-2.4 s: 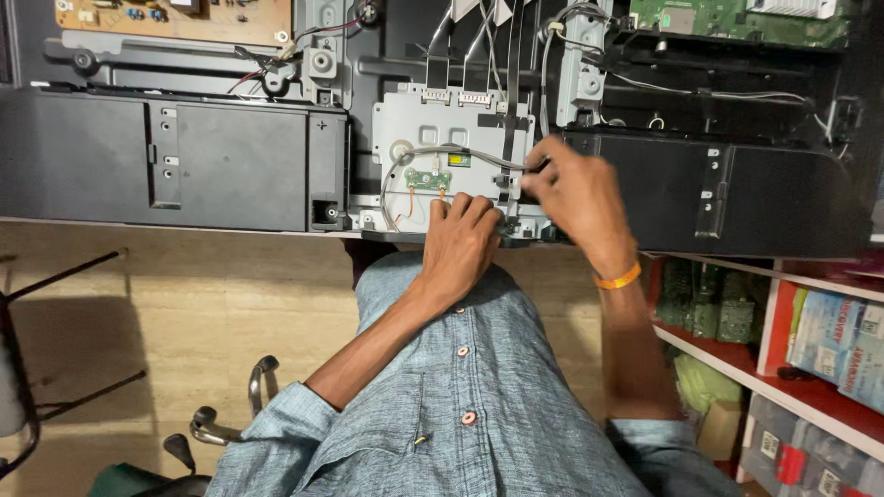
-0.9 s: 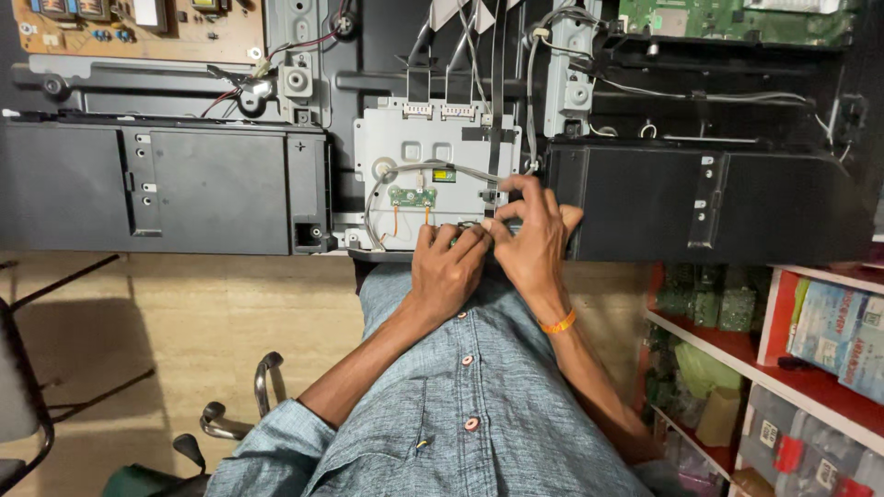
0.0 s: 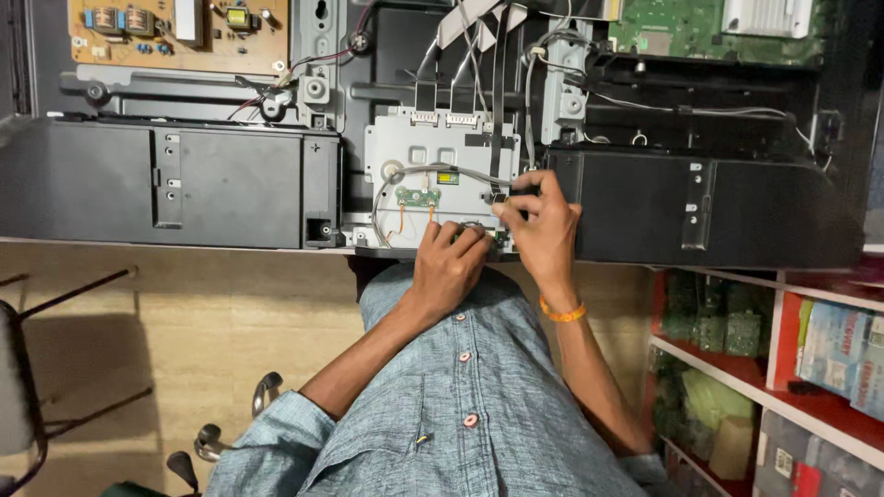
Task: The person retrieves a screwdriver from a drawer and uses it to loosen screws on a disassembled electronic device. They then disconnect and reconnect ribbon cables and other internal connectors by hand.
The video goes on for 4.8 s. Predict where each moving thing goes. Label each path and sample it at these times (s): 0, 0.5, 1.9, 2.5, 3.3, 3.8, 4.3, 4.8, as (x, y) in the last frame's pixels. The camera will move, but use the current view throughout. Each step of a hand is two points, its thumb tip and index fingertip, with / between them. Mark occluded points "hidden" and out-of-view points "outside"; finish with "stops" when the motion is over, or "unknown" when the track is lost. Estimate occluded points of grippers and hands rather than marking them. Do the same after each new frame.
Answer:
black flat ribbon cable with blue tip: (497, 121) (500, 125) (489, 87) stops
thick grey sleeved cable: (472, 174) (494, 182) (489, 173) (489, 180) stops
left hand: (482, 254)/(488, 238) (477, 218)/(501, 184) (483, 186)/(471, 167) (468, 180)/(471, 166) (471, 183)/(475, 168) (472, 160)/(471, 139) stops
right hand: (497, 205)/(519, 193) (510, 206)/(512, 191) (520, 170)/(507, 153) (518, 148)/(521, 120) (515, 154)/(515, 119) (501, 148)/(508, 112) (489, 151)/(482, 114) (489, 141)/(481, 106)

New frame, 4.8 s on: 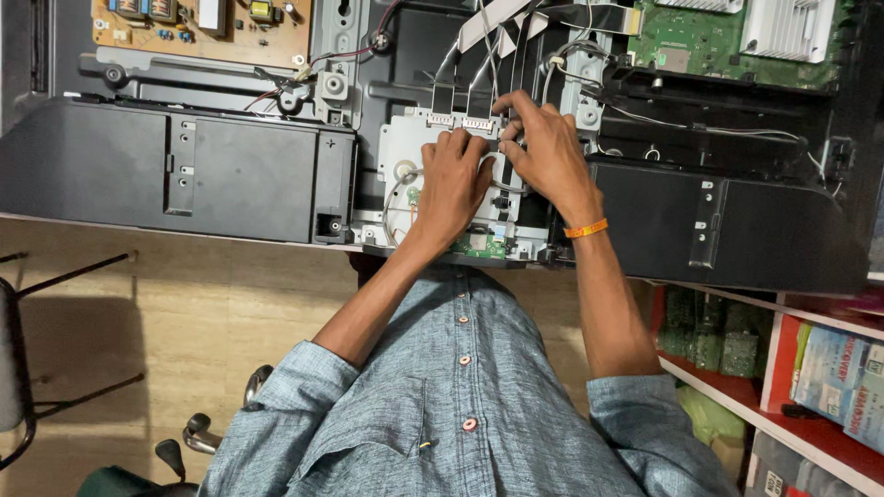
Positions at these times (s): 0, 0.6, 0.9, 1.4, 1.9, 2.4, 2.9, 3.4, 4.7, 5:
left hand: (491, 165)/(486, 148) (492, 165)/(488, 148) (493, 164)/(489, 149) (490, 164)/(488, 146) (479, 159)/(481, 134) (484, 158)/(482, 139) (483, 159)/(484, 137) (488, 144)/(489, 133) (493, 117)/(501, 106) (492, 118)/(502, 107)
right hand: (504, 147)/(499, 112) (504, 149)/(503, 116) (504, 152)/(505, 121) (503, 153)/(504, 129) (501, 138)/(499, 109) (516, 149)/(505, 136) (523, 158)/(510, 150) (501, 142)/(505, 107) (503, 106)/(503, 93) (496, 105)/(500, 91)

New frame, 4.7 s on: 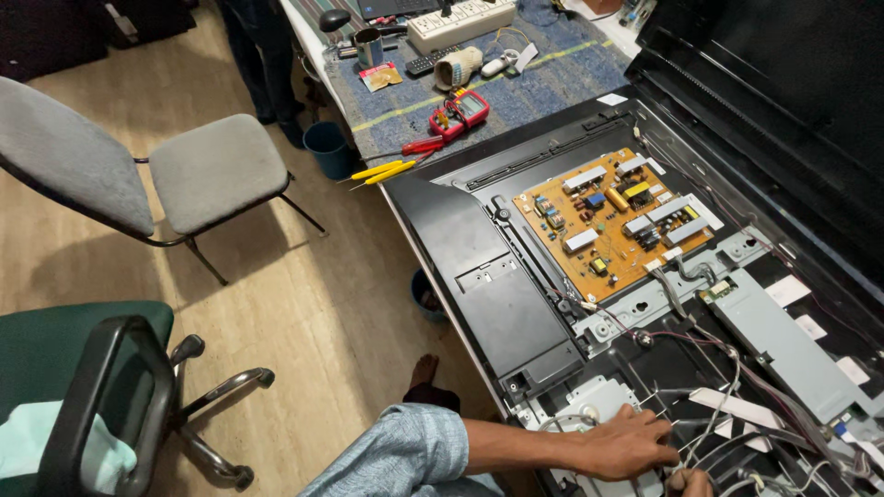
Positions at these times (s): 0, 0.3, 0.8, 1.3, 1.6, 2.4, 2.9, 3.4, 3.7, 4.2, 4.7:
left hand: (662, 466)/(673, 466) (661, 466)/(674, 468) (651, 464)/(662, 462) (628, 472)/(653, 465) (626, 471)/(656, 456) (625, 469)/(657, 459) (624, 461)/(660, 455) (626, 462)/(662, 469) outside/(665, 486) outside/(656, 487) outside/(657, 486)
right hand: (667, 465)/(677, 458) (663, 458)/(675, 454) (664, 482)/(678, 481) outside/(660, 488) (643, 484)/(664, 464) outside/(662, 488) (639, 482)/(651, 475) outside/(658, 496) outside outside outside

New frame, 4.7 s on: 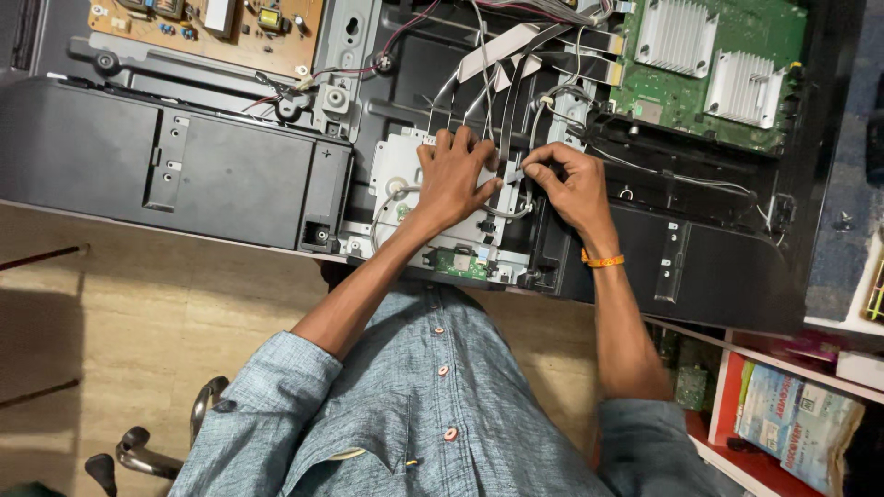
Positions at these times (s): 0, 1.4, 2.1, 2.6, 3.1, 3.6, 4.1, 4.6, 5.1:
black flat ribbon cable with blue tip: (521, 134) (517, 141) (517, 143) (519, 148) (509, 154) (514, 123) (547, 95) (554, 153) (594, 138)
left hand: (503, 186)/(489, 167) (485, 157)/(490, 157) (509, 180)/(503, 160) (510, 147)/(508, 139) (504, 145)/(499, 139) (510, 113)/(504, 107) (568, 45)/(564, 50) (536, 156)/(525, 152) (543, 148)/(539, 145)
right hand: (528, 165)/(529, 162) (495, 197)/(508, 169) (520, 167)/(531, 164) (523, 170)/(531, 161) (510, 223)/(517, 207) (510, 221)/(518, 214) (511, 217)/(518, 211) (515, 213)/(522, 201) (604, 142)/(614, 140)

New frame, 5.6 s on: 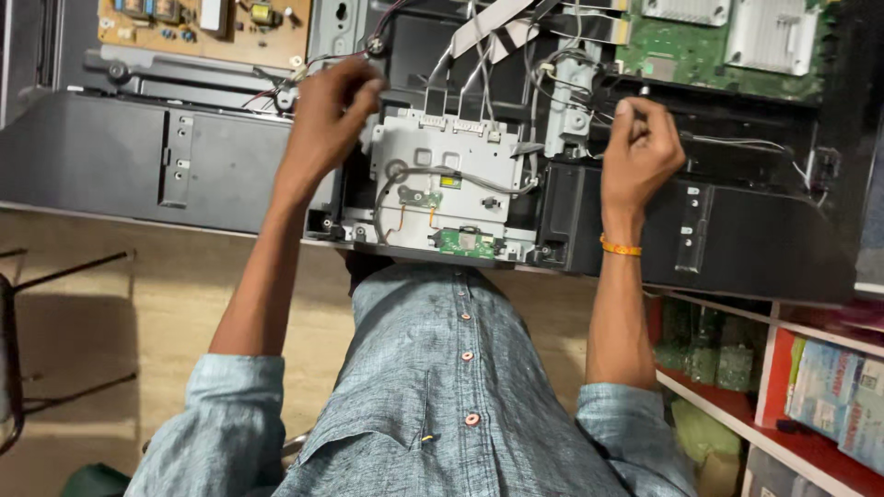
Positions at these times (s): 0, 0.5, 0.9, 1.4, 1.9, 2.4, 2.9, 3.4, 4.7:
left hand: (376, 87)/(379, 87) (367, 161)/(369, 145) (493, 169)/(497, 136) (504, 167)/(495, 139) (497, 168)/(494, 134) (493, 177)/(491, 147) (485, 175)/(486, 137) (455, 158)/(467, 107) (476, 175)/(491, 136)
right hand: (622, 104)/(627, 105) (525, 125)/(527, 115) (486, 103)/(500, 101) (488, 106)/(500, 108) (487, 100)/(498, 101) (486, 110)/(496, 111) (482, 111)/(494, 109) (494, 133)/(489, 112) (503, 129)/(475, 113)

